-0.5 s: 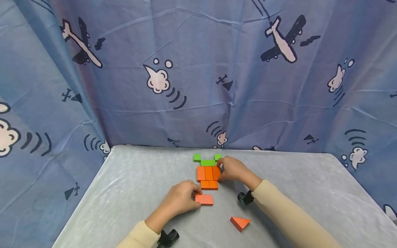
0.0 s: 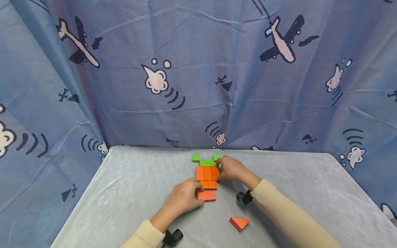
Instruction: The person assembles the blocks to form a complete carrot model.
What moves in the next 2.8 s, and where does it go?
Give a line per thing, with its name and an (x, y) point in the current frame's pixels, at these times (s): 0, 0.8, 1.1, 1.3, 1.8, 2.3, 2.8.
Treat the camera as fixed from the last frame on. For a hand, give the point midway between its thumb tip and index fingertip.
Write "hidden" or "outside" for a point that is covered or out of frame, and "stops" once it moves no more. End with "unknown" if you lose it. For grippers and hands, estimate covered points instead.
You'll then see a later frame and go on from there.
orange triangular block: (239, 223) (239, 223) (239, 223) (239, 223) (239, 222) (237, 222) (211, 207)
left hand: (209, 196) (210, 194) (211, 194) (211, 194) (208, 190) (204, 173) (205, 174)
right hand: (223, 174) (223, 172) (228, 180) (233, 189) (238, 219) (239, 226) (216, 208)

